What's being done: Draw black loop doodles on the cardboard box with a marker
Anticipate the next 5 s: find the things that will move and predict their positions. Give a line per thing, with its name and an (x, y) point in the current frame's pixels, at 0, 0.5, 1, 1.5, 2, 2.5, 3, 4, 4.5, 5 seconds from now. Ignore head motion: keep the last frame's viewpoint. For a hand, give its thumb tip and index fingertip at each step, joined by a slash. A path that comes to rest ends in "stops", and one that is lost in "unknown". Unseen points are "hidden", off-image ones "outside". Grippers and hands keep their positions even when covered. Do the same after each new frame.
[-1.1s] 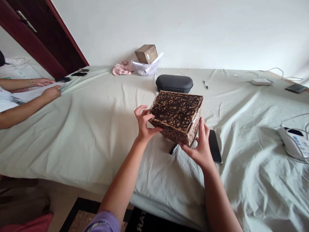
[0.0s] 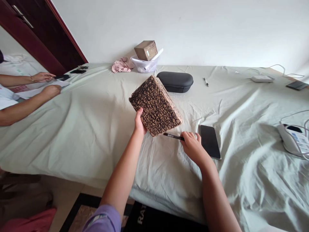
doodled cardboard box: (154, 106) (152, 105) (157, 108) (157, 108) (162, 114) (160, 112) (161, 112) (159, 109) (159, 107) (159, 107)
black marker: (179, 137) (192, 127) (196, 125) (203, 126) (216, 146) (195, 153) (197, 151) (198, 148) (187, 141) (188, 141)
black marker cap: (168, 135) (188, 115) (195, 115) (186, 138) (176, 151) (176, 151) (176, 151) (176, 151) (177, 149) (178, 146)
left hand: (141, 107)/(148, 106) (135, 106)/(145, 103) (139, 107)/(149, 105) (141, 108)/(148, 106) (141, 110)/(150, 107) (140, 109)/(152, 107) stops
right hand: (183, 141)/(180, 141) (191, 130)/(189, 136) (194, 129)/(190, 131) (193, 128)/(193, 127) (206, 137)/(206, 136) (181, 146)/(180, 144) (182, 143)/(181, 143) (195, 143)/(192, 142) (184, 146)/(177, 147) (177, 149)/(181, 150)

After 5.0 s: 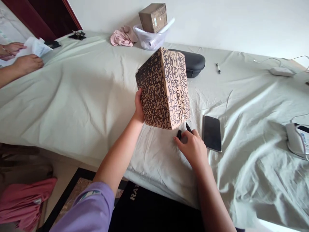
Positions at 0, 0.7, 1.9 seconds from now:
doodled cardboard box: (163, 89) (163, 87) (153, 83)
black marker: (190, 131) (187, 146) hidden
left hand: (140, 87)/(156, 86) (140, 87)/(156, 86) (132, 84)/(145, 78)
right hand: (176, 138)/(181, 138) (189, 151)/(192, 151) unknown

